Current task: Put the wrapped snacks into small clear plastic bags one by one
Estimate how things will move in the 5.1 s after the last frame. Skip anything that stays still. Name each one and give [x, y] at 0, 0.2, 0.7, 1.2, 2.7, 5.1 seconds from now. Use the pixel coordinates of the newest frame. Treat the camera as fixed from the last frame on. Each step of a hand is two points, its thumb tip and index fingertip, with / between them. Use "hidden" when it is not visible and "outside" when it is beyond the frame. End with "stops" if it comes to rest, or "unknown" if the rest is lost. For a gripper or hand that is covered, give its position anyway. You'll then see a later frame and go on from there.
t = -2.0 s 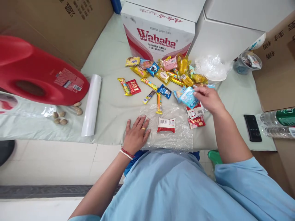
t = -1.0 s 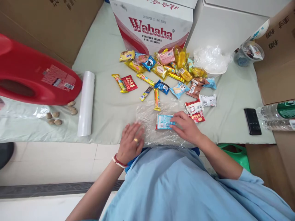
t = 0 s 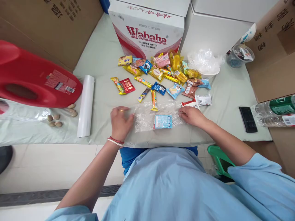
light blue snack packet with barcode: [163, 122] [163, 122] [166, 121] [161, 122] [158, 118] [244, 49]
clear plastic bag: [157, 118] [155, 117] [152, 117] [150, 121] [159, 117] [244, 49]
left hand: [131, 113]/[129, 111] [132, 122]/[133, 115] [161, 123]/[163, 119] [149, 127]/[152, 126] [164, 129]/[166, 125] [144, 131]/[146, 123]
right hand: [180, 114]/[178, 113] [173, 106]/[171, 102] [162, 109]/[160, 110] [165, 126]/[158, 127] [165, 116]/[165, 119] [219, 60]/[217, 63]

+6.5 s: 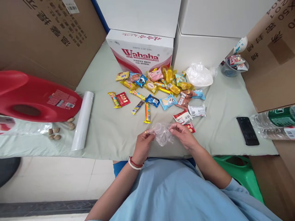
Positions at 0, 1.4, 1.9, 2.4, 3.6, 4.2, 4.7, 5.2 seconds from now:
clear plastic bag: [162, 133] [156, 137] [159, 134] [152, 141] stops
dark blue cookie packet: [141, 80] [141, 80] [141, 80] [141, 80] [141, 80] [144, 82] [169, 81] [142, 105]
yellow cake packet: [151, 87] [151, 87] [151, 87] [151, 87] [151, 87] [155, 97] [160, 107] [156, 116]
left hand: [157, 133]/[156, 134] [138, 127]/[141, 129] [158, 135]/[156, 134] [130, 146]/[126, 141] [146, 138]/[141, 125] stops
right hand: [169, 130]/[170, 130] [154, 145]/[152, 142] [159, 139]/[160, 142] [160, 117]/[164, 120] [164, 105]/[163, 105] [145, 86]/[143, 80] [166, 74]/[172, 76] [139, 105]/[140, 105]

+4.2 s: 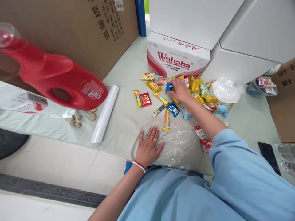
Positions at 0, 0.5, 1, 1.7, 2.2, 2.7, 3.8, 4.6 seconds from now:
clear plastic bag: [174, 146] [174, 146] [174, 146] [174, 146] [174, 146] [174, 146] [164, 152] [167, 146]
dark blue cookie packet: [169, 87] [197, 91] [166, 110] [179, 103] [174, 106] [181, 117] [164, 146] [164, 146]
dark blue cookie packet: [173, 109] [173, 109] [173, 109] [173, 109] [171, 108] [180, 119] [164, 148] [164, 148]
yellow cake packet: [179, 104] [182, 115] [183, 125] stops
left hand: [163, 143]/[160, 130] [163, 142]/[160, 129] [163, 142]/[161, 129] [162, 142]/[161, 130] [162, 142]/[160, 130] [163, 144]/[159, 130] [143, 163]/[151, 153] [147, 140]/[145, 140]
right hand: [170, 91]/[169, 84] [199, 85]/[201, 88] [164, 110]/[164, 109] [180, 101]/[178, 101] [171, 112]/[176, 102] [179, 124]/[178, 113] [183, 164]/[176, 162] [189, 149]/[188, 151]

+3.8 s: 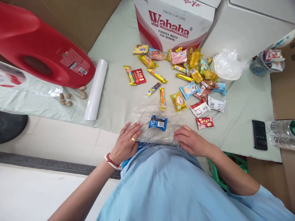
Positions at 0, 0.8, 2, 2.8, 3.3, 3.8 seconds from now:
clear plastic bag: [158, 127] [161, 122] [149, 118] [156, 120] [162, 119] [163, 122]
left hand: [137, 138]/[145, 129] [140, 116]/[139, 117] [157, 122]/[158, 123] [144, 122]/[143, 116] [160, 122]/[164, 116] [162, 131]/[162, 117]
right hand: [176, 138]/[169, 136] [183, 125]/[182, 127] [160, 127]/[154, 127] [155, 127]/[149, 127] [169, 127]/[160, 130] [173, 128]/[172, 128]

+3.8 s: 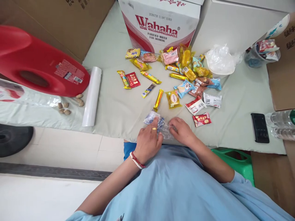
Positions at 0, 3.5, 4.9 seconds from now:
clear plastic bag: [158, 123] [275, 47] [275, 47]
clear plastic bag: hidden [250, 48] [150, 124]
dark blue cookie packet: [154, 120] [279, 46] [279, 46]
dark blue cookie packet: [154, 121] [279, 47] [279, 47]
left hand: [158, 132]/[157, 118] [148, 122]/[148, 120] [141, 129]/[137, 128]
right hand: [170, 128]/[169, 128] [247, 49]/[254, 56] unknown

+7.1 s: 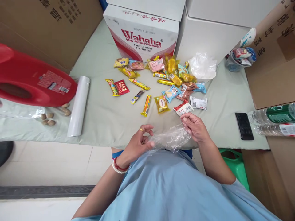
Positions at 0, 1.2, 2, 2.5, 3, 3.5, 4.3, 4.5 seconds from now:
clear plastic bag: [171, 138] [160, 133] [165, 131] [164, 132] [160, 130] [160, 129] [154, 129] [154, 129]
light blue cartoon snack packet: [171, 93] [171, 93] [171, 93] [171, 93] [171, 93] [171, 93] [169, 89] [164, 96]
left hand: [154, 141]/[153, 131] [151, 134]/[145, 134] [144, 121]/[143, 128] [145, 120]/[145, 128] [139, 120]/[138, 120] [145, 125]/[149, 124] [145, 126]/[145, 116] [145, 127]/[145, 116]
right hand: [183, 118]/[181, 119] [171, 130]/[167, 119] [188, 156]/[184, 155] [164, 130]/[163, 120] [145, 150]/[144, 151] [141, 154]/[139, 153] [171, 96]/[168, 88] [169, 89]/[167, 81]

